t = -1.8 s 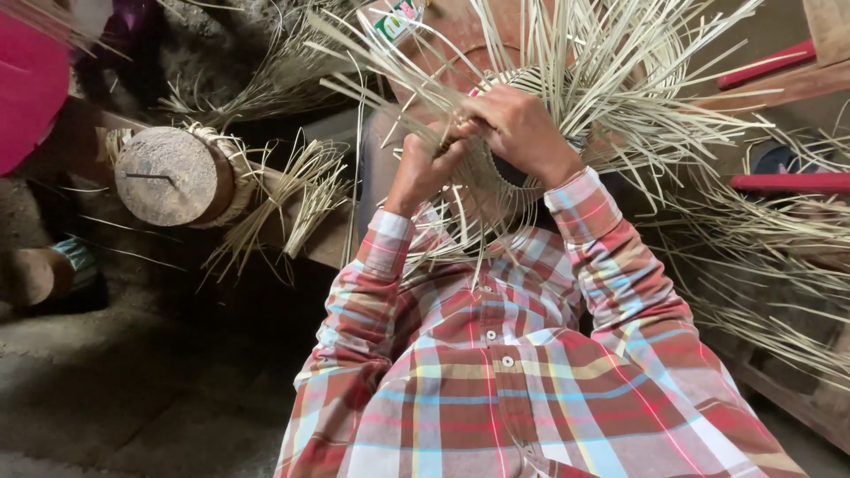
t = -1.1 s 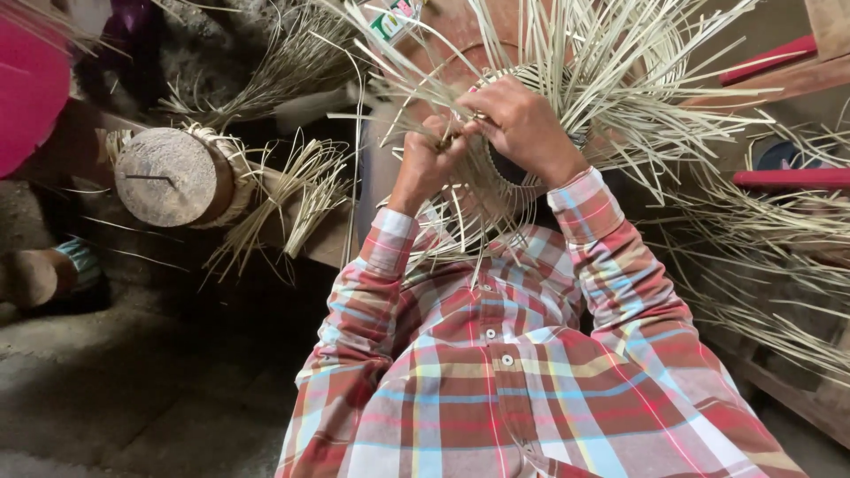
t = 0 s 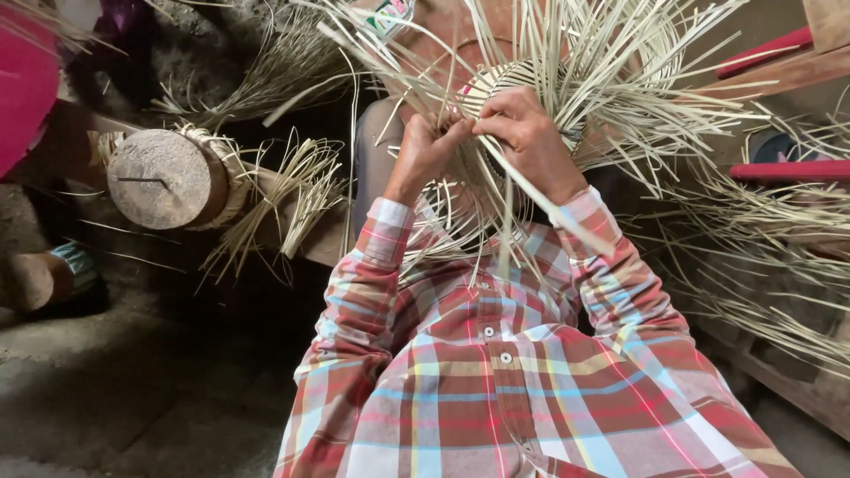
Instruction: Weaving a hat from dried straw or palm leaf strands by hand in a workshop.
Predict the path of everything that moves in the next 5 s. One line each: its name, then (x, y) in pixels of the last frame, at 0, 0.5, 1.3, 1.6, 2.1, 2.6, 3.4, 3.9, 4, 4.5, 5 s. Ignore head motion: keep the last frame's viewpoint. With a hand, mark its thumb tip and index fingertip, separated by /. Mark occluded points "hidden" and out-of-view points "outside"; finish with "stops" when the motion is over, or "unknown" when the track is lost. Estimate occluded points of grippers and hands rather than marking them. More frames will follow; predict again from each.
partly woven straw hat: (523, 117) (521, 119) (523, 119) (525, 121) (529, 124) (524, 131) stops
left hand: (468, 127)/(471, 131) (469, 131)/(477, 127) (477, 121)/(477, 130) (470, 129)/(473, 135) (475, 119)/(471, 122) (478, 143)/(469, 130) (485, 147)/(474, 152) (478, 130)/(470, 142) (478, 132)/(472, 139) (478, 134)/(478, 126) (481, 132)/(477, 134)
right hand: (497, 131)/(476, 130) (465, 97)/(468, 84) (486, 119)/(483, 123) (480, 115)/(486, 119) (482, 142)/(482, 153) (517, 135)/(539, 110) (477, 68)/(473, 89) (486, 126)/(481, 116) (486, 124)/(480, 114) (478, 107)/(471, 103) (470, 123)/(475, 120)

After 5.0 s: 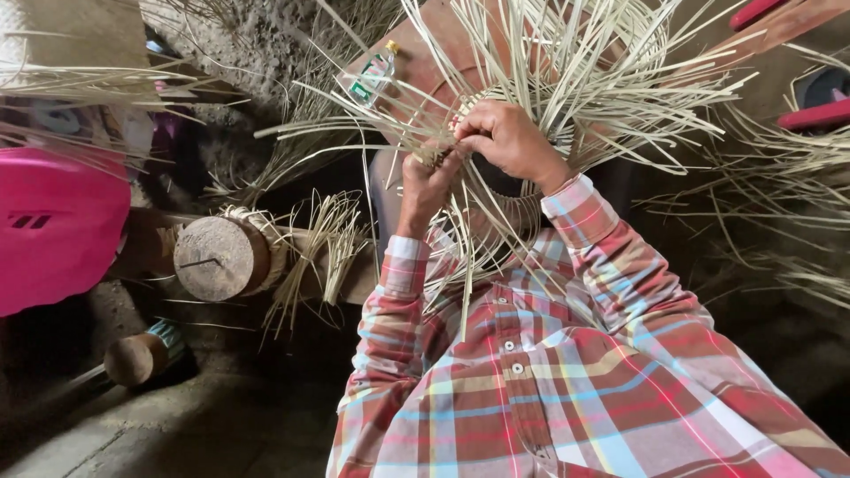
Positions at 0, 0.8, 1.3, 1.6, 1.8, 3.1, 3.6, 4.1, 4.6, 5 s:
partly woven straw hat: (513, 143) (509, 144) (507, 142) (509, 141) (508, 138) (500, 136) (495, 137) stops
left hand: (465, 153)/(463, 156) (416, 146)/(433, 152) (425, 189)/(428, 204) (420, 195)/(426, 193) (422, 195)/(425, 194) (422, 197)/(426, 197) (422, 195)/(423, 197) (421, 194)/(426, 200) (426, 190)/(428, 195) (423, 189)/(425, 182)
right hand: (456, 146)/(460, 142) (399, 234)/(402, 229) (406, 266)/(406, 271) (487, 141)/(452, 126) (481, 166)/(456, 130) (448, 166)/(427, 178) (401, 185)/(407, 171) (422, 217)/(418, 187) (412, 188)/(418, 180) (416, 177)/(419, 172)

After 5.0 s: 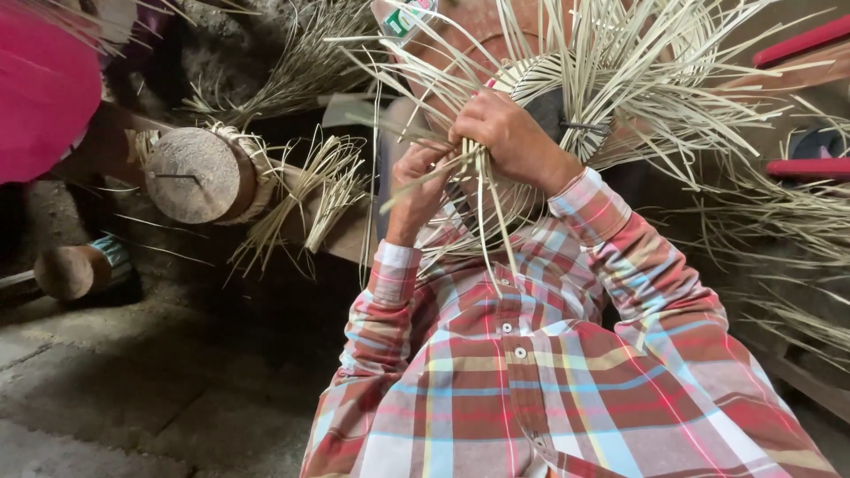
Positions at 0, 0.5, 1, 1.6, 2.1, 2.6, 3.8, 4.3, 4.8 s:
left hand: (456, 158)/(460, 150) (461, 158)/(461, 163) (453, 155)/(460, 162) (458, 155)/(462, 153) (463, 151)/(470, 153) (461, 152)/(469, 140) (477, 150)/(478, 155) (475, 140)/(479, 143) (474, 144)/(480, 143)
right hand: (455, 142)/(458, 138) (453, 153)/(456, 146) (463, 150)/(459, 149) (457, 135)/(455, 135) (474, 154)/(471, 150) (471, 128)/(469, 125) (469, 134)/(473, 133) (480, 142)/(479, 143) (476, 130)/(487, 127)

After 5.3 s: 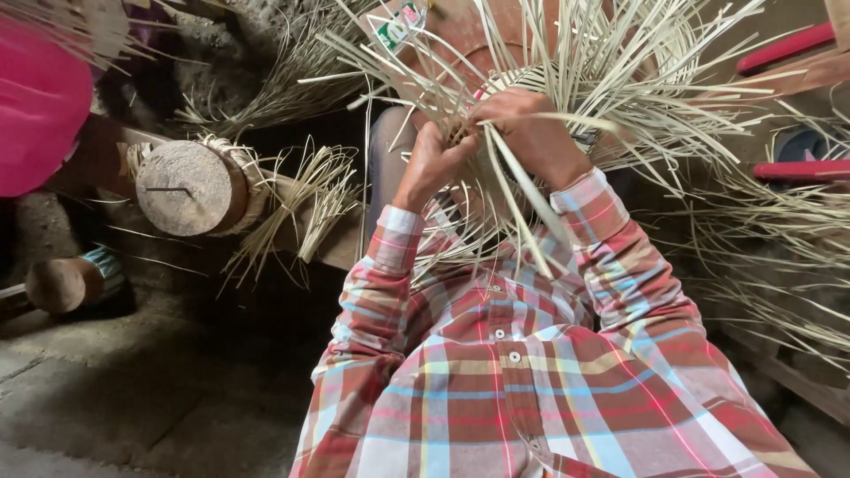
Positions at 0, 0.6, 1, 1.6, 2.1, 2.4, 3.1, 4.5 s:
left hand: (477, 143)/(476, 147) (470, 134)/(475, 146) (468, 142)/(468, 150) (471, 133)/(474, 141) (483, 134)/(478, 142) (474, 135)/(474, 150) (481, 128)/(480, 138) (492, 134)/(489, 131)
right hand: (477, 126)/(473, 126) (487, 141)/(484, 137) (465, 113)/(469, 108) (494, 138)/(484, 130) (489, 110)/(489, 106) (480, 98)/(477, 102) (493, 145)/(501, 145) (509, 103)/(509, 113)

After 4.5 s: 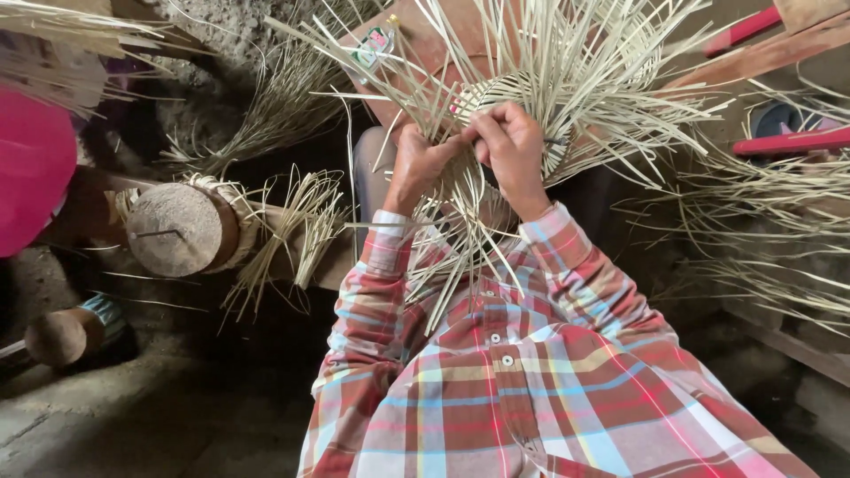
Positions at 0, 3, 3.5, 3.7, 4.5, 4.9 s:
left hand: (464, 143)/(462, 140) (647, 447)/(608, 438) (390, 185)/(383, 185) (420, 163)/(416, 155) (460, 164)/(454, 192) (469, 163)/(459, 179)
right hand: (476, 113)/(478, 121) (483, 234)/(468, 221) (517, 159)/(517, 148) (506, 160)/(504, 146) (535, 127)/(514, 140) (561, 139)/(526, 158)

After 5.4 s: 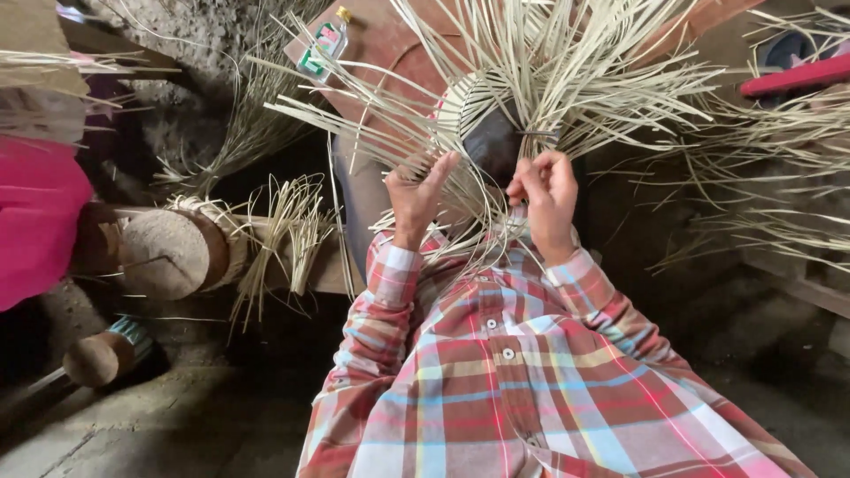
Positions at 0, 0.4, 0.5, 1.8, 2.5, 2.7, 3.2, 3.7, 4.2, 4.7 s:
left hand: (457, 156)/(448, 166) (446, 142)/(439, 150) (424, 130)/(426, 142) (409, 194)/(412, 199) (441, 206)/(439, 219) (387, 201)/(408, 182) (406, 257)/(415, 230) (474, 282)/(498, 263) (520, 223)/(525, 195) (383, 167)/(439, 168)
right hand: (521, 162)/(533, 164) (441, 244)/(432, 234) (443, 236)/(433, 222) (452, 213)/(445, 210) (450, 207)/(445, 204) (453, 200)/(449, 195) (459, 191)/(456, 185) (460, 185)/(456, 176) (459, 186)/(455, 176) (455, 192)/(451, 181)

